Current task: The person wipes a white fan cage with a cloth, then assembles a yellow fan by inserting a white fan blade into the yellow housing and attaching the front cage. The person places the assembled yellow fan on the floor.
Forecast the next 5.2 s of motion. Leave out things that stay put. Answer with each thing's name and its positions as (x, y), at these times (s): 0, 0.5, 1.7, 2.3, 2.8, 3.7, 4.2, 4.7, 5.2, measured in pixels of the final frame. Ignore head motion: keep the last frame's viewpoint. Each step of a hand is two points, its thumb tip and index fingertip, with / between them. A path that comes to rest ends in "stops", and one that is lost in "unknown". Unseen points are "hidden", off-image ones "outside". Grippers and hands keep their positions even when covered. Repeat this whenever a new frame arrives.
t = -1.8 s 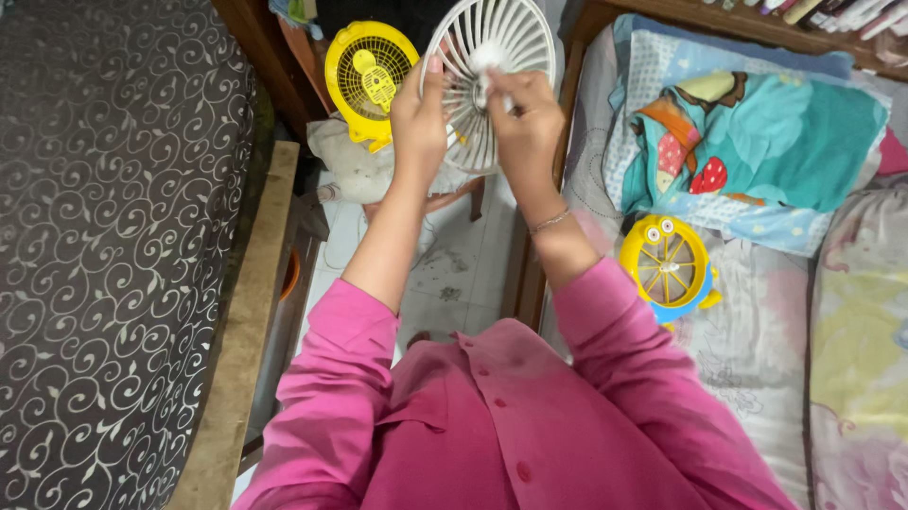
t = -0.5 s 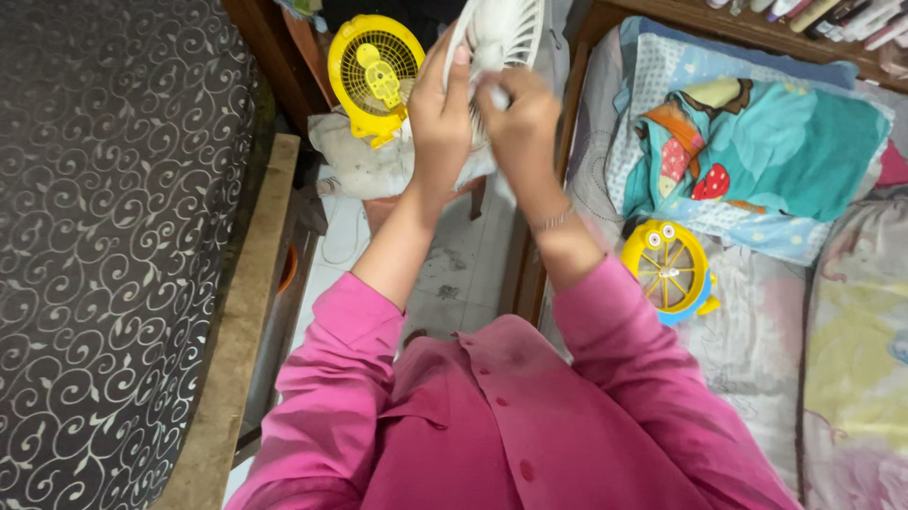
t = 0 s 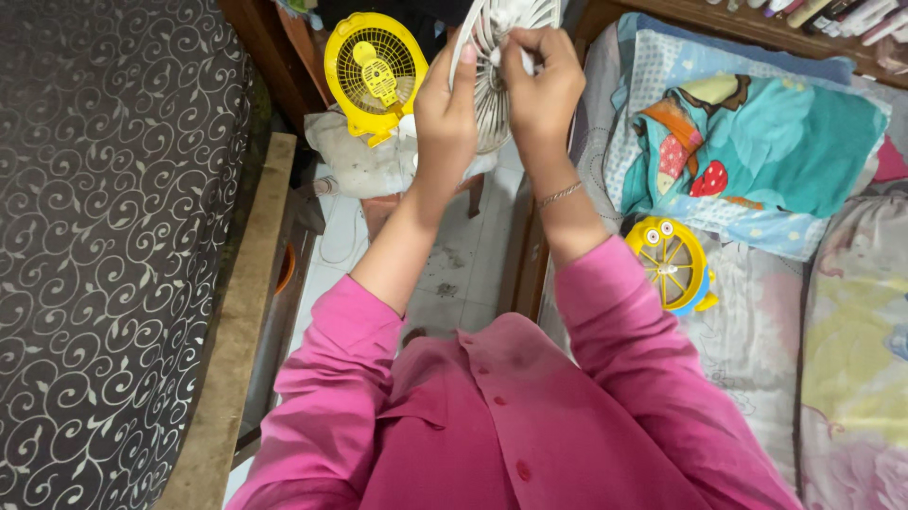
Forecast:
white round fan cage: (499, 54) (481, 58) (476, 74) (475, 57) (476, 66) (468, 46) (475, 46) (468, 49) (478, 62)
small white wiping cloth: (516, 31) (520, 35) (485, 85) (449, 129) (468, 105) (494, 77) (493, 55) (474, 87) (493, 42)
left hand: (465, 52)/(471, 21) (441, 33)/(448, 13) (423, 45)/(425, 33) (414, 40)/(431, 32) (408, 25)/(429, 10) (405, 9)/(427, 18) (410, 3)/(435, 4) (383, 20)/(404, 4) (414, 24)/(438, 1)
right hand: (510, 47)/(516, 41) (507, 46)/(514, 43) (490, 111)/(488, 97) (460, 136)/(463, 126) (482, 132)/(481, 125) (501, 101)/(498, 91) (509, 83)/(507, 72) (485, 90)/(489, 80) (505, 70)/(497, 48)

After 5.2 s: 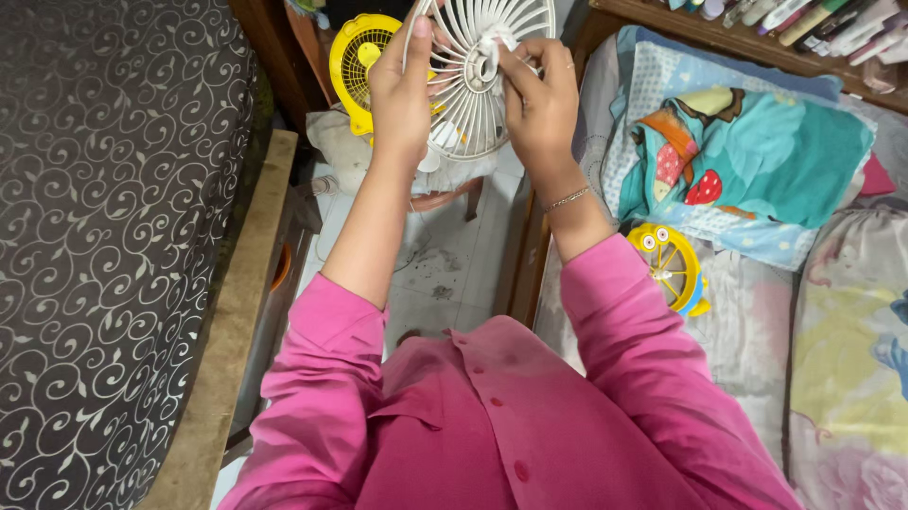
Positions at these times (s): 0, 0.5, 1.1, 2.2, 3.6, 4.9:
white round fan cage: (481, 65) (477, 54) (510, 70) (481, 72) (488, 59) (580, 62)
small white wiping cloth: (497, 47) (461, 88) (504, 32) (551, 89) (564, 23) (635, 60)
left hand: (419, 26)/(443, 5) (426, 29)/(430, 4) (461, 39)/(482, 27) (404, 33)/(429, 6) (419, 25)/outside (525, 47)/(529, 20)
right hand: (507, 74)/(500, 52) (493, 96)/(489, 89) (505, 56)/(504, 42) (555, 95)/(561, 79) (570, 58)/(570, 45) (648, 78)/(649, 57)

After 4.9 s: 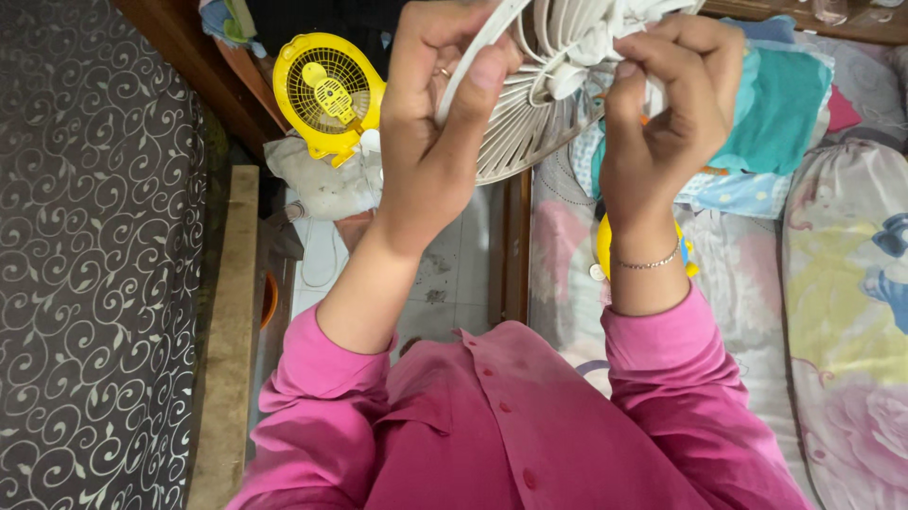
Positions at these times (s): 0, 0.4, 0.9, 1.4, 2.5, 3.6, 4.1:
white round fan cage: (556, 74) (576, 73) (609, 66) (593, 58) (615, 55) (604, 75) (595, 51)
small white wiping cloth: (613, 51) (628, 28) (617, 38) (601, 41) (634, 49) (630, 18) (702, 67)
left hand: (494, 67)/(494, 35) (526, 72)/(522, 41) (547, 96)/(544, 77) (563, 77)/(548, 66) (615, 80)/(587, 71) (564, 57)/(571, 21) (557, 66)/(554, 5)
right hand: (630, 68)/(628, 47) (636, 74)/(647, 34) (631, 56)/(645, 36) (603, 64)/(611, 37) (615, 47)/(649, 45) (629, 51)/(653, 35) (710, 71)/(714, 42)

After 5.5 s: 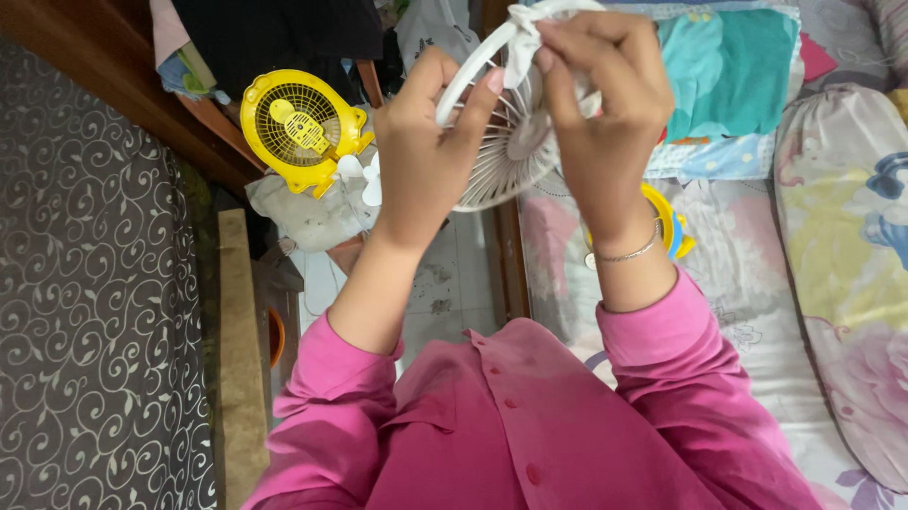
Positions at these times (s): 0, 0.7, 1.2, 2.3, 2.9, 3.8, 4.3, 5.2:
white round fan cage: (522, 111) (505, 89) (522, 76) (526, 70) (526, 66) (518, 100) (463, 73) (493, 90)
small white wiping cloth: (524, 48) (517, 101) (565, 57) (554, 49) (548, 55) (540, 106) (587, 76) (597, 28)
left hand: (498, 74)/(462, 104) (457, 72)/(436, 107) (521, 102)/(485, 122) (522, 85)/(497, 99) (523, 75)/(502, 86) (500, 79)/(469, 103) (419, 18)/(396, 58) (479, 95)/(446, 107)
right hand: (551, 57)/(556, 34) (538, 89)/(539, 79) (575, 32)/(584, 25) (569, 72)/(565, 55) (563, 77)/(566, 76) (558, 103)/(553, 99) (590, 91)/(591, 76) (586, 19)/(591, 23)

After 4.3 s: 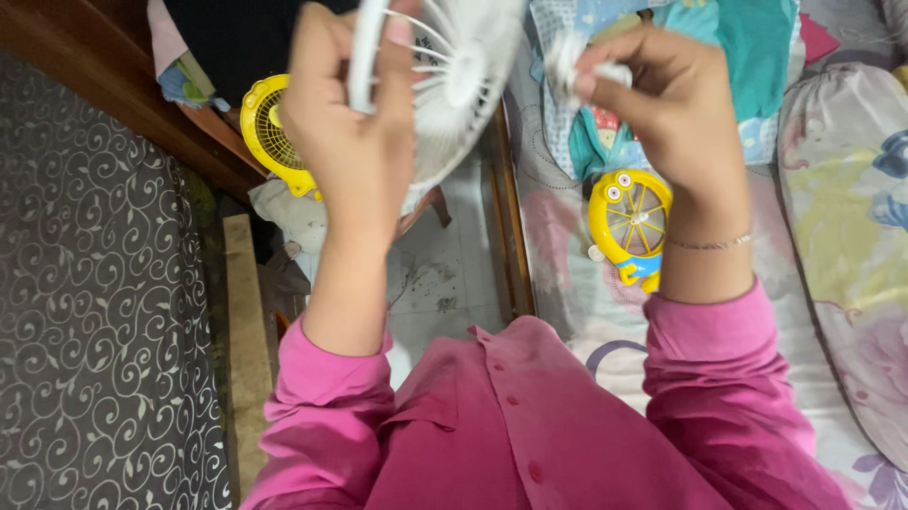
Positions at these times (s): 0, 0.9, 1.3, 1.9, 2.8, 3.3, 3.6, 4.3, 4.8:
white round fan cage: (443, 74) (476, 89) (463, 86) (458, 82) (461, 86) (455, 76) (464, 83) (467, 66) (487, 65)
small white wiping cloth: (575, 68) (586, 15) (533, 25) (528, 18) (507, 80) (483, 96) (509, 76) (485, 153) (514, 103)
left hand: (394, 20)/(374, 62) (462, 95)/(429, 109) (452, 99)/(419, 116) (453, 95)/(419, 116) (442, 83)/(411, 98) (431, 77)/(403, 100) (435, 76)/(412, 90) (442, 82)/(435, 69) (455, 111)/(489, 72)
right hand: (578, 83)/(579, 67) (574, 6)/(580, 11) (542, 53)/(537, 27) (543, 44)/(548, 30) (511, 102)/(517, 97) (494, 101)/(503, 94) (523, 79)/(532, 71) (495, 137)/(487, 128) (528, 124)/(517, 105)

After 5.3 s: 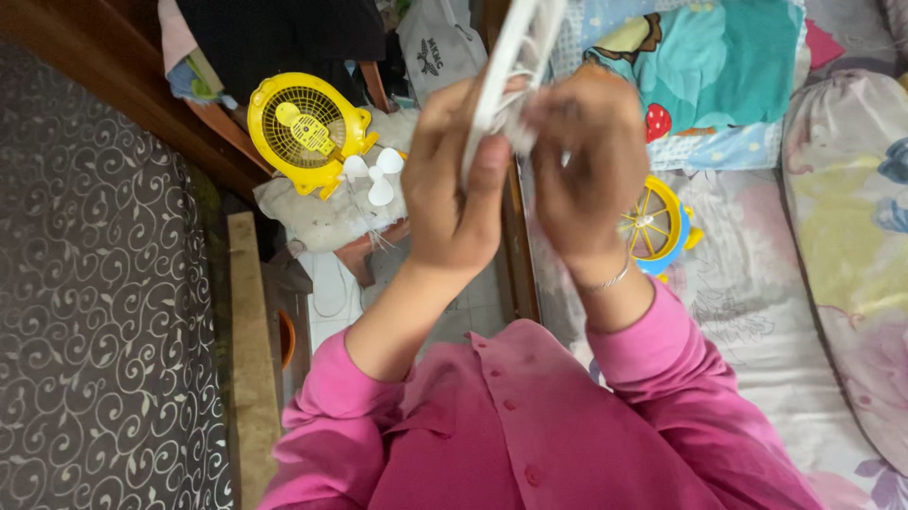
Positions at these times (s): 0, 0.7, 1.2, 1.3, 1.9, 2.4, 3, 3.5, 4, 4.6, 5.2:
white round fan cage: (514, 71) (476, 89) (451, 68) (453, 68) (477, 104) (506, 136) (505, 115) (502, 127) (480, 123) (483, 123) (456, 126)
small white wiping cloth: (522, 127) (555, 72) (454, 145) (466, 132) (591, 44) (587, 51) (486, 67) (514, 36) (489, 95) (504, 116) (530, 161)
left hand: (497, 134)/(503, 81) (398, 83)/(419, 25) (356, 73)/(379, 22) (363, 74)/(389, 26) (384, 90)/(399, 59) (469, 142)/(476, 124) (478, 108)/(480, 88) (484, 123)/(480, 77) (480, 107)/(480, 75) (490, 107)/(486, 80) (456, 102)/(449, 76)
right hand: (534, 119)/(532, 120) (554, 53)/(568, 41) (497, 155)/(489, 141) (496, 153)/(491, 143) (589, 57)/(576, 24) (584, 55)/(588, 32) (498, 94)/(495, 81) (531, 58)/(533, 41) (505, 98)/(496, 78) (503, 114)/(501, 102) (540, 140)/(548, 143)

